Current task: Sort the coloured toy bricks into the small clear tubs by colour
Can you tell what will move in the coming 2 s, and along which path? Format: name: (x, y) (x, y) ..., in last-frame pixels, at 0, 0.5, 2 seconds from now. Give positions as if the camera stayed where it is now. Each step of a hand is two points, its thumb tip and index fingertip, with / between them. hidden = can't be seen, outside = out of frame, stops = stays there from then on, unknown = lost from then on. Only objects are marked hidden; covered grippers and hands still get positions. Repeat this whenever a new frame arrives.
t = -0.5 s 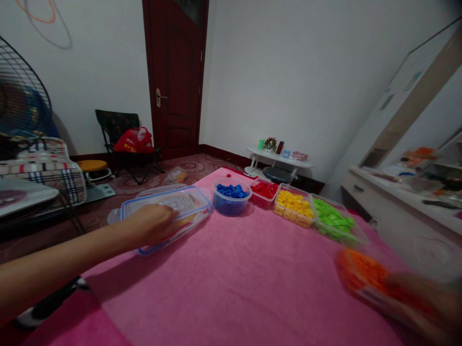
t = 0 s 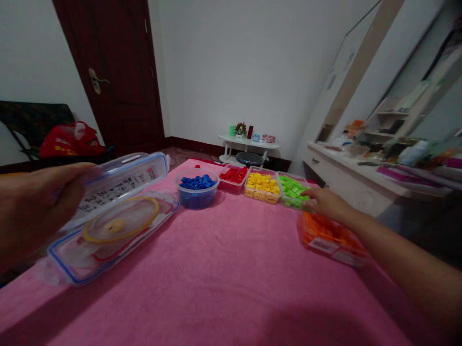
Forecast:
blue-rimmed rectangular lid with writing: (151, 194) (186, 176) (253, 217)
clear tub of green bricks: (294, 191) (295, 191) (303, 195)
right hand: (305, 201)/(301, 196) (298, 199)/(304, 209) (292, 215)/(278, 213)

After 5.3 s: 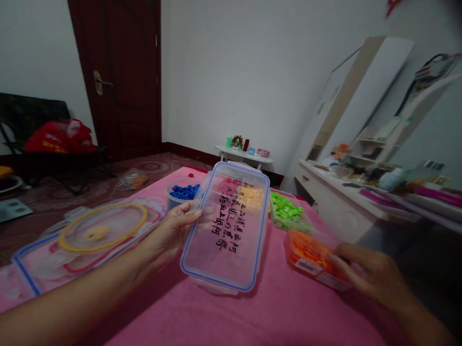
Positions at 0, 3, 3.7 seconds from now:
blue-rimmed rectangular lid with writing: (228, 224) (288, 204) (298, 210)
left hand: (206, 215)/(207, 205) (319, 274)/(328, 268) (317, 272)/(327, 267)
right hand: (336, 259)/(335, 261) (306, 214)/(313, 219) (312, 219)/(316, 224)

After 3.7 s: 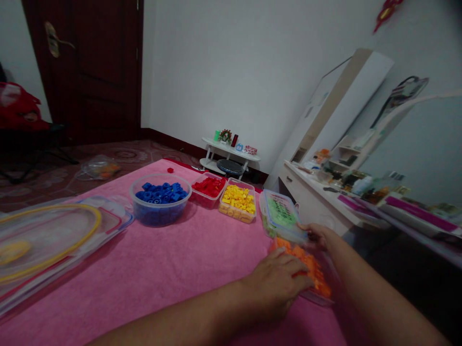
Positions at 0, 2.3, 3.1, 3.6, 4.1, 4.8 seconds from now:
clear tub of orange bricks: (307, 269) (292, 265) stops
round yellow-rimmed lid: (40, 238) (40, 238) (40, 238) outside outside outside
left hand: (303, 293)/(313, 286) (77, 281)/(105, 229) outside/(46, 277) outside/(0, 308) outside outside/(6, 332)
right hand: (295, 224)/(299, 230) (219, 253)/(223, 231) (187, 326)/(181, 302) (186, 333)/(179, 308) stops

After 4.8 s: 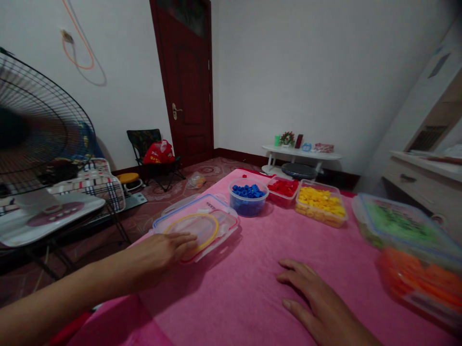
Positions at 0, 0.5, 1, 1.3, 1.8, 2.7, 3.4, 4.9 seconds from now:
round yellow-rimmed lid: (191, 234) (192, 179) (251, 186) (263, 201) (263, 203) (250, 189) (248, 188) (240, 180)
red-rimmed rectangular lid: (206, 234) (206, 234) (206, 234) (206, 234) (206, 234) (206, 234) (197, 238) (320, 240)
left hand: (182, 257)/(202, 249) (175, 164)/(181, 156) (238, 180)/(241, 178) (231, 180)/(235, 179) (246, 177)/(241, 186) (241, 180)/(230, 173) (239, 182)/(235, 177) (248, 202)/(261, 189)
right hand: (287, 298)/(278, 280) (286, 297)/(276, 281) (289, 300)/(277, 281) (285, 295)/(276, 271) (276, 213)/(277, 210) (264, 190)/(265, 189) (212, 260)/(213, 241) (367, 236)/(355, 232)

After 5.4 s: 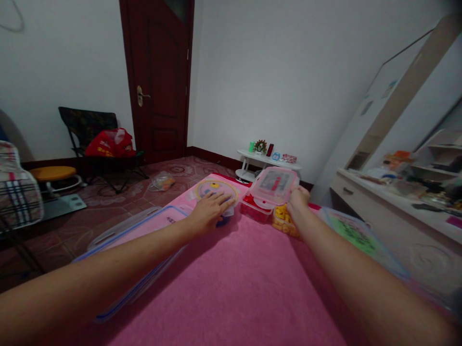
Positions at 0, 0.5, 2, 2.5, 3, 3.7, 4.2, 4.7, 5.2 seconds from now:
blue-rimmed rectangular lid with writing: (134, 259) (134, 259) hidden (301, 212) (308, 203) (332, 210) (350, 215) (324, 241) (298, 268)
red-rimmed rectangular lid: (274, 218) (260, 194) stops
clear tub of yellow bricks: (284, 220) (284, 220) (284, 220) (284, 220) (297, 222) (296, 219) (299, 244) (305, 295) (297, 294)

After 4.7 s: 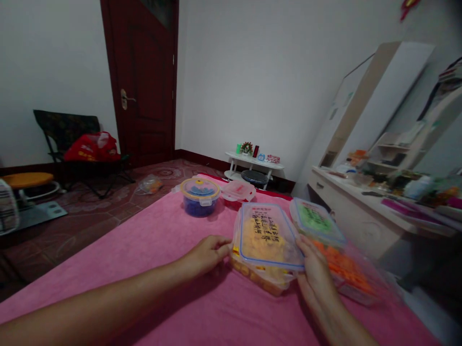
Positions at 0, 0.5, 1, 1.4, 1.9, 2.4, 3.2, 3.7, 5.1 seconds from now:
blue-rimmed rectangular lid with writing: (284, 219) (264, 242) (262, 242) (261, 243) (251, 243) (239, 244) (246, 243) stops
clear tub of yellow bricks: (263, 254) (260, 257) (260, 254) (259, 255) (250, 256) (238, 256) (245, 250) stops
left hand: (238, 246)/(235, 259) (243, 234)/(239, 244) (240, 245)/(240, 247) (240, 249)/(240, 244) (220, 234)/(221, 227) (219, 235)/(218, 228) (241, 246)/(241, 227) stops

